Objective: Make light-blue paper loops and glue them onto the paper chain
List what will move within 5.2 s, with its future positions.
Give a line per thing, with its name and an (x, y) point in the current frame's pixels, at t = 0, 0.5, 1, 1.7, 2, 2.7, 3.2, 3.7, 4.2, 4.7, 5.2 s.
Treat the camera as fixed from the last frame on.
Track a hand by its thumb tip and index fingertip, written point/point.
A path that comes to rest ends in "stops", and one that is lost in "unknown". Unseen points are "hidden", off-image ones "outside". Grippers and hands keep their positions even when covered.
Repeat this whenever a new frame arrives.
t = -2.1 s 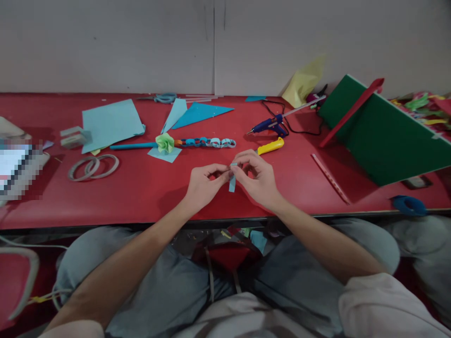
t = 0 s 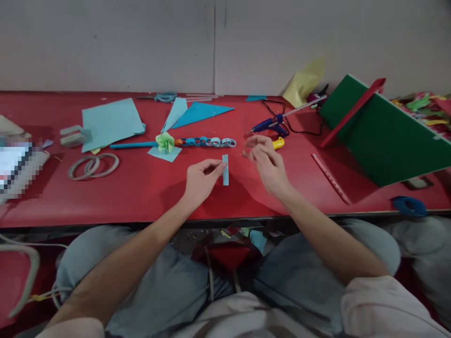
light-blue paper strip: (225, 170) (226, 170) (226, 171) (227, 173) (231, 180) (231, 176) (230, 177) (231, 180) (231, 178) (224, 166) (219, 166)
left hand: (227, 164)/(225, 166) (228, 163)/(225, 166) (228, 164)/(226, 167) (228, 165)/(227, 169) (232, 171)/(230, 174) (231, 170)/(230, 172) (232, 171)/(230, 173) (232, 173)/(231, 177) (232, 171)/(230, 174) (228, 162)/(224, 165) (223, 158)/(220, 163)
right hand: (250, 149)/(246, 153) (258, 145)/(247, 152) (237, 160)/(237, 159) (233, 164)/(237, 141) (230, 166)/(230, 167) (248, 152)/(252, 157) (234, 165)/(241, 158) (230, 170)/(238, 137) (254, 154)/(251, 147) (227, 176)/(233, 183) (230, 175)/(225, 175)

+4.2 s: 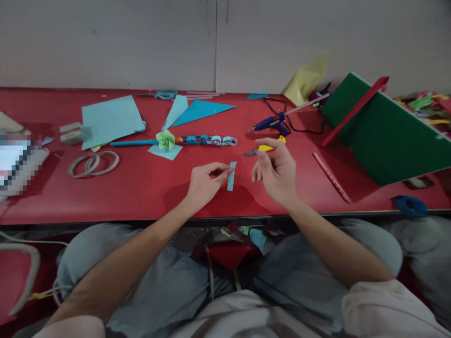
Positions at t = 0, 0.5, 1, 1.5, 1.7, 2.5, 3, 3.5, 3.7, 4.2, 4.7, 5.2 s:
light-blue paper strip: (232, 177) (225, 164) (221, 164) (233, 167) (229, 165) (234, 164) (235, 163) (233, 166) (233, 166) (232, 167) (234, 170) (232, 167)
left hand: (233, 169)/(231, 173) (229, 160)/(225, 163) (225, 156)/(221, 162) (232, 161)/(228, 156) (229, 159)/(225, 156) (235, 166)/(234, 162) (232, 161)/(227, 154) (233, 162)/(226, 157) (233, 163)/(227, 159) (232, 164)/(231, 160) (233, 169)/(233, 165) (229, 165)/(232, 160)
right hand: (256, 153)/(253, 145) (229, 174)/(234, 182) (232, 174)/(227, 173) (236, 161)/(237, 161) (235, 164)/(236, 157) (238, 163)/(236, 157) (241, 164)/(240, 156) (239, 164)/(234, 160) (238, 164)/(233, 162) (238, 166)/(234, 165) (238, 167)/(239, 163) (236, 168)/(233, 167)

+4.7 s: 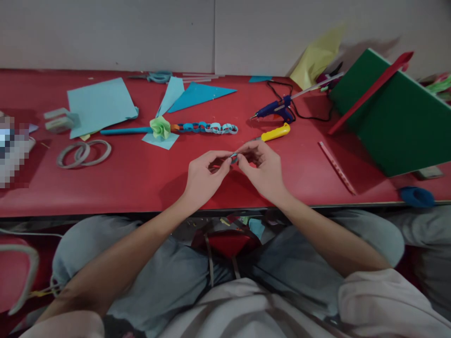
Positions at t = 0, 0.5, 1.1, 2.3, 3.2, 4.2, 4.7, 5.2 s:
light-blue paper strip: (234, 160) (231, 157) (230, 155) (216, 155) (210, 154) (215, 151) (216, 147) (215, 145)
dark blue hot glue gun: (273, 108) (273, 108) (273, 108) (273, 108) (272, 108) (272, 124) (272, 123) (272, 129)
left hand: (233, 159)/(233, 155) (228, 155)/(231, 149) (232, 155)/(229, 150) (230, 152)/(228, 155) (225, 151)/(223, 149) (228, 147)/(222, 145) (221, 142)/(220, 139) (223, 146)/(222, 141)
right hand: (237, 157)/(239, 152) (236, 157)/(233, 156) (233, 159)/(235, 152) (270, 122)/(267, 131) (269, 119)/(275, 112) (264, 134)/(264, 137) (264, 134)/(262, 136) (263, 140)/(260, 139)

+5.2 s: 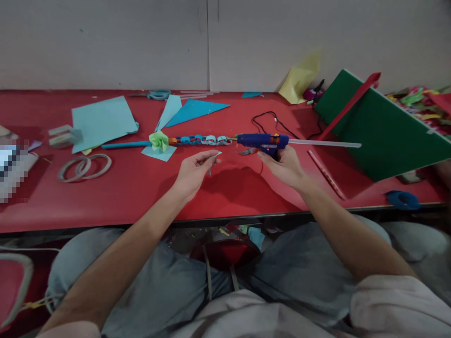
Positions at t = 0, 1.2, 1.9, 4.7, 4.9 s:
light-blue paper strip: (211, 157) (219, 156) (220, 157) (211, 151) (211, 152)
dark blue hot glue gun: (263, 141) (264, 147) (265, 148) (263, 113) (268, 102)
left hand: (218, 157)/(217, 153) (224, 158)/(218, 147) (224, 159)/(219, 147) (214, 153)/(208, 143) (215, 155)/(211, 146)
right hand: (255, 151)/(252, 150) (265, 157)/(269, 165) (262, 159)/(274, 166) (260, 118)/(267, 117) (266, 109)/(270, 107)

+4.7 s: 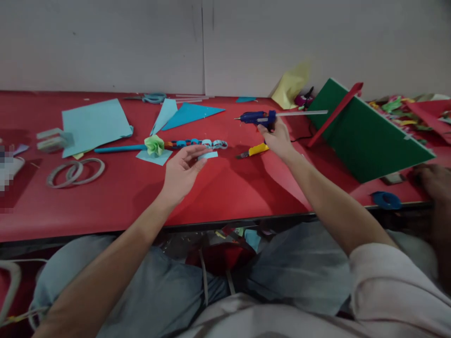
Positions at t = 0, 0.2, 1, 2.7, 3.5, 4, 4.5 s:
light-blue paper strip: (207, 156) (208, 157) (214, 164) (213, 161) (206, 156) (204, 156) (198, 152)
dark blue hot glue gun: (258, 118) (262, 108) (260, 133) (251, 121) stops
left hand: (210, 157)/(205, 148) (212, 160)/(208, 151) (217, 166)/(214, 158) (215, 162)/(211, 153) (208, 158)/(202, 150) (205, 154)/(200, 147) (201, 151)/(194, 143)
right hand: (254, 123)/(261, 122) (260, 114)/(264, 113) (261, 142)/(263, 135) (272, 128)/(273, 122) (236, 141)/(235, 140) (250, 127)/(248, 123) (224, 145)/(222, 139)

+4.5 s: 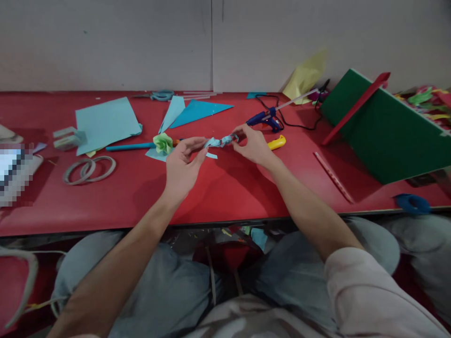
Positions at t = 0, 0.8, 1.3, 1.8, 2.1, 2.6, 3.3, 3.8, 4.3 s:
light-blue paper strip: (207, 150) (201, 144) (183, 133) (186, 134) (204, 145) (210, 152) (209, 150) (208, 150) (217, 156)
left hand: (210, 149)/(203, 142) (203, 143)/(195, 136) (187, 135)/(178, 129) (190, 136)/(181, 130) (206, 146)/(199, 137) (212, 152)/(207, 143) (211, 152)/(206, 141) (211, 151)/(203, 140) (218, 160)/(218, 149)
right hand: (233, 143)/(230, 137) (238, 150)/(239, 156) (269, 151)/(268, 152) (290, 163)/(287, 163) (262, 140)/(257, 139) (251, 144)/(255, 150) (227, 150)/(224, 150) (240, 144)/(247, 158) (221, 148)/(217, 148)

